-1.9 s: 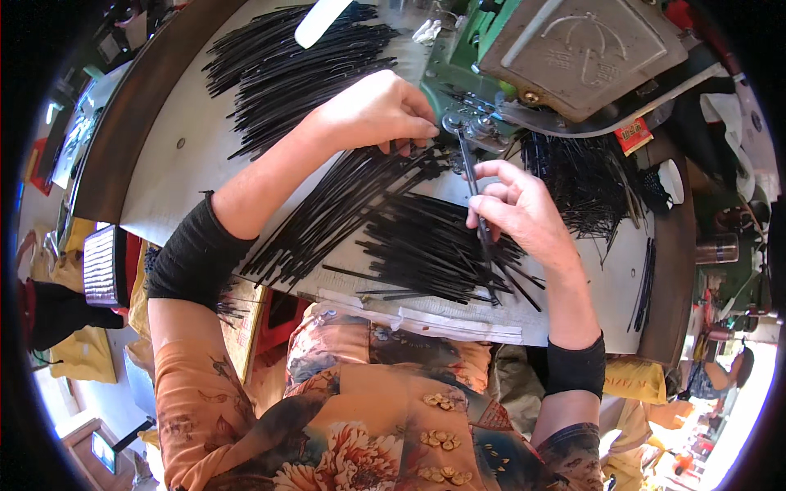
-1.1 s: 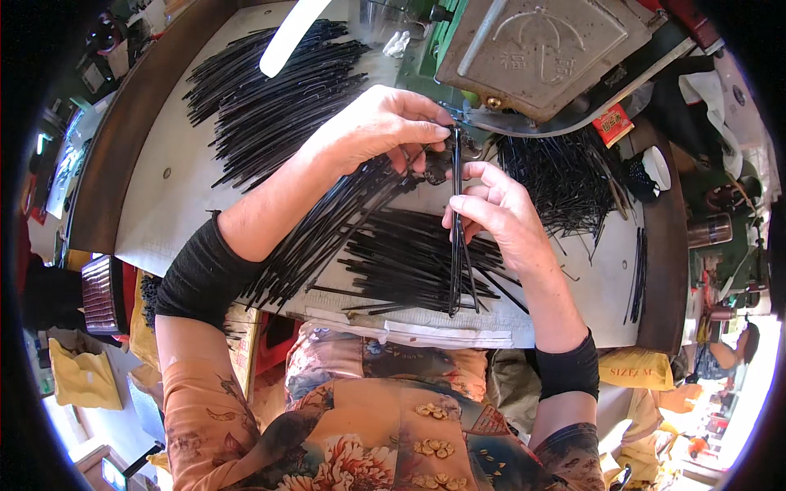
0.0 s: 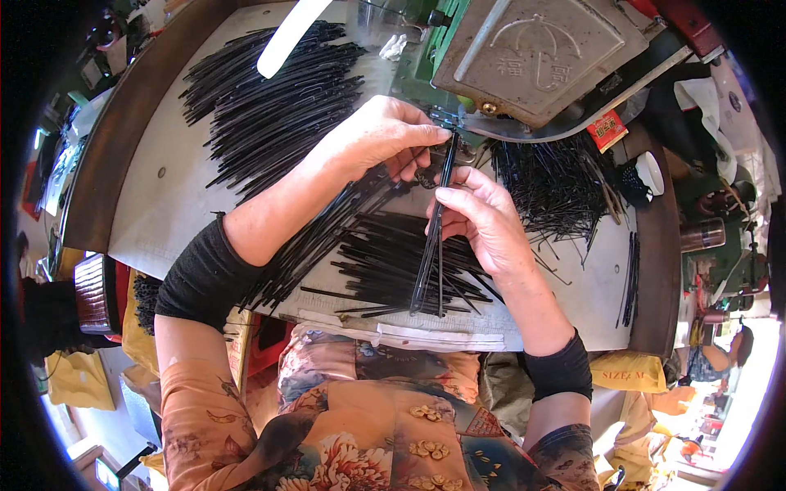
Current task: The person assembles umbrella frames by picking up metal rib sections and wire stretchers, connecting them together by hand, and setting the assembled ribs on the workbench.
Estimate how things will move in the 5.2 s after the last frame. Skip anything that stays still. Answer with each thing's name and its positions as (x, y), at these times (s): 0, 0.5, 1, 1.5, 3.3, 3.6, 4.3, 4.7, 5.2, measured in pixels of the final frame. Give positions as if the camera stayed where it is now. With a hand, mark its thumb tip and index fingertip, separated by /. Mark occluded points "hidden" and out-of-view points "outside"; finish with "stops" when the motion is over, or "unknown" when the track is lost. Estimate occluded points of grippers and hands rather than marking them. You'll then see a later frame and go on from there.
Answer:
black folding umbrella rib assembly: (437, 221) (453, 224) (452, 225) (455, 224) hidden hidden (617, 274) stops
black folding umbrella rib assembly: hidden hidden hidden hidden (452, 190) (458, 187) (411, 182) stops
thin hooked wire stretcher: hidden hidden hidden hidden hidden hidden (463, 174) (453, 199) (463, 180)
left hand: (452, 133)/(434, 149) (456, 135)/(442, 149) (457, 136)/(444, 153) (453, 132)/(438, 155) (427, 200)/(433, 190) (442, 199)/(445, 193) (444, 164)/(433, 172) (437, 161)/(431, 171) (434, 157)/(433, 163)
right hand: (446, 188)/(438, 184) (454, 178)/(450, 174) (455, 171)/(449, 167) (456, 166)/(449, 164) (538, 214)/(538, 206) (538, 212)/(536, 204) (490, 188)/(481, 172) (476, 215)/(467, 200) (475, 197)/(464, 188)

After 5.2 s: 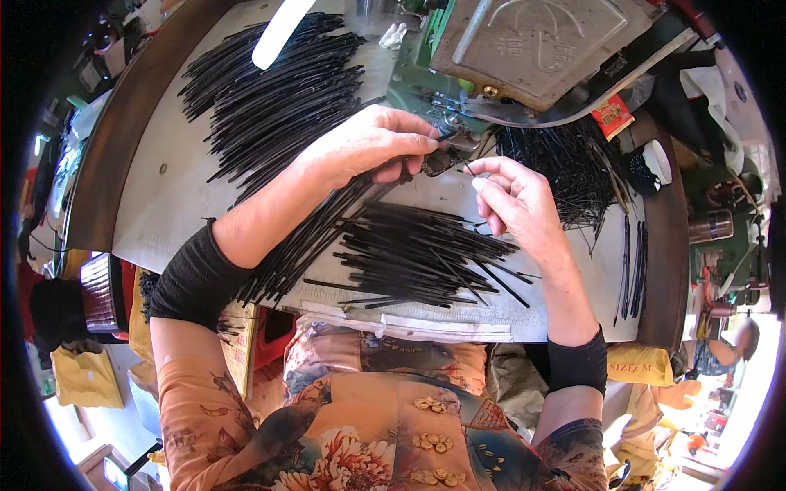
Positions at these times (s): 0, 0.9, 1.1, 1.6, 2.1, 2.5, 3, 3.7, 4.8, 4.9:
black folding umbrella rib assembly: (411, 166) (419, 135) (417, 134) (424, 140) (434, 145) (443, 141) (465, 163) (492, 193) (475, 215) (477, 215)
thin hooked wire stretcher: (467, 167) (470, 138) (468, 137) (472, 128) (497, 125) (484, 127) (490, 139) (477, 156) (458, 152) (460, 152)
left hand: (437, 143)/(436, 150) (447, 120)/(444, 132) (446, 120)/(444, 133) (449, 123)/(447, 132) (456, 124)/(459, 137) (452, 122)/(452, 136) (463, 150)/(460, 165) (350, 122)/(347, 111) (436, 132)/(438, 113) (436, 131)/(438, 113)
right hand: (480, 184)/(469, 175) (481, 152)/(469, 146) (481, 152)/(469, 146) (495, 148)/(482, 137) (532, 139)/(519, 125) (518, 137)/(500, 126) (516, 137)/(496, 129) (516, 138)/(497, 135) (455, 161)/(443, 154) (455, 162)/(443, 153)

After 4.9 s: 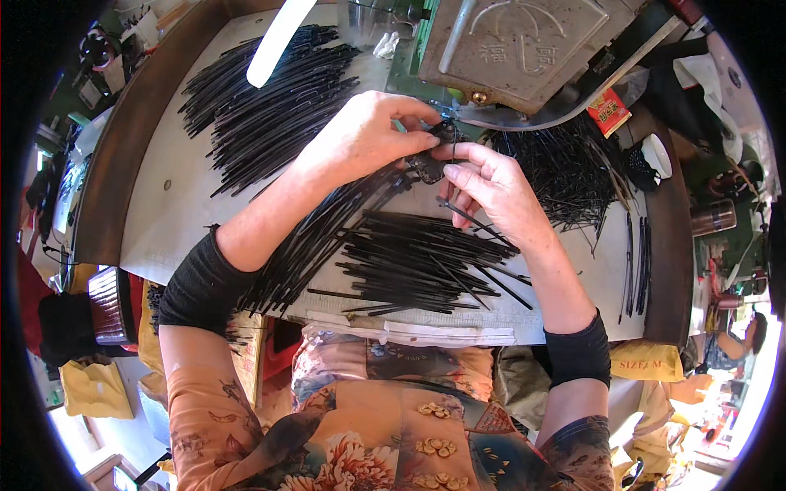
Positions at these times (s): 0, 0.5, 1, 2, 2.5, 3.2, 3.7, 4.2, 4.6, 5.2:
black folding umbrella rib assembly: (474, 221) (471, 222) (458, 220) (447, 137) (451, 129) (439, 183) (471, 205) (454, 228) (452, 224) (456, 217)
left hand: (429, 141)/(431, 122) (428, 141)/(431, 122) (441, 143)/(429, 157) (419, 126)/(406, 145) (421, 116)/(413, 136) (437, 175)/(421, 184) (375, 180)/(371, 172) (408, 141)/(401, 141) (428, 135)/(432, 135) (441, 129)/(444, 123)
right hand: (450, 170)/(437, 161) (448, 171)/(437, 164) (436, 186)/(417, 183) (506, 138)/(491, 135) (510, 134)/(495, 129) (452, 194)/(452, 174) (460, 192)/(454, 180) (446, 206)/(435, 190) (443, 203)/(435, 183) (449, 191)/(443, 173)

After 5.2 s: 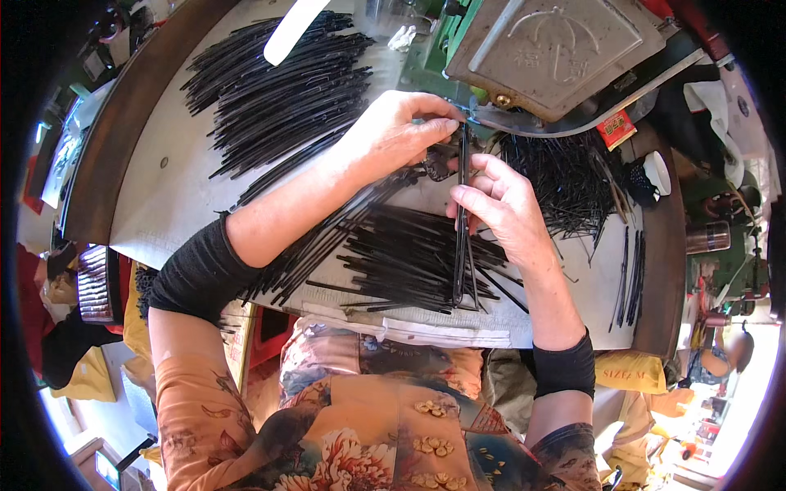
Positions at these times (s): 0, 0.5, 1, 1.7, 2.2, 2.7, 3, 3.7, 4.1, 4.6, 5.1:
black folding umbrella rib assembly: (463, 216) (465, 213) (460, 215) (465, 217) (466, 217) (461, 216) (440, 228) (586, 297) (611, 271) stops
white cup with black patterned sleeve: (647, 178) (647, 178) (647, 178) (647, 178) (647, 178) (647, 178) (647, 178) (647, 178) (651, 179) (660, 184) (649, 233)
left hand: (456, 126)/(458, 121) (458, 122)/(460, 116) (456, 124)/(442, 142) (460, 132)/(458, 142) (461, 126)/(457, 141) (458, 125)/(446, 147) (450, 127)/(436, 148) (454, 150)/(438, 167) (452, 155)/(436, 170) (453, 159)/(440, 174) (555, 275)/(526, 234)
right hand: (459, 190)/(452, 171) (461, 182)/(455, 167) (463, 173)/(453, 172) (468, 162)/(462, 161) (469, 156)/(462, 153) (463, 152)/(455, 155) (456, 154)/(449, 158) (602, 247)/(594, 243) (640, 191)/(645, 195) (659, 196)/(645, 200) (641, 269)/(626, 273)

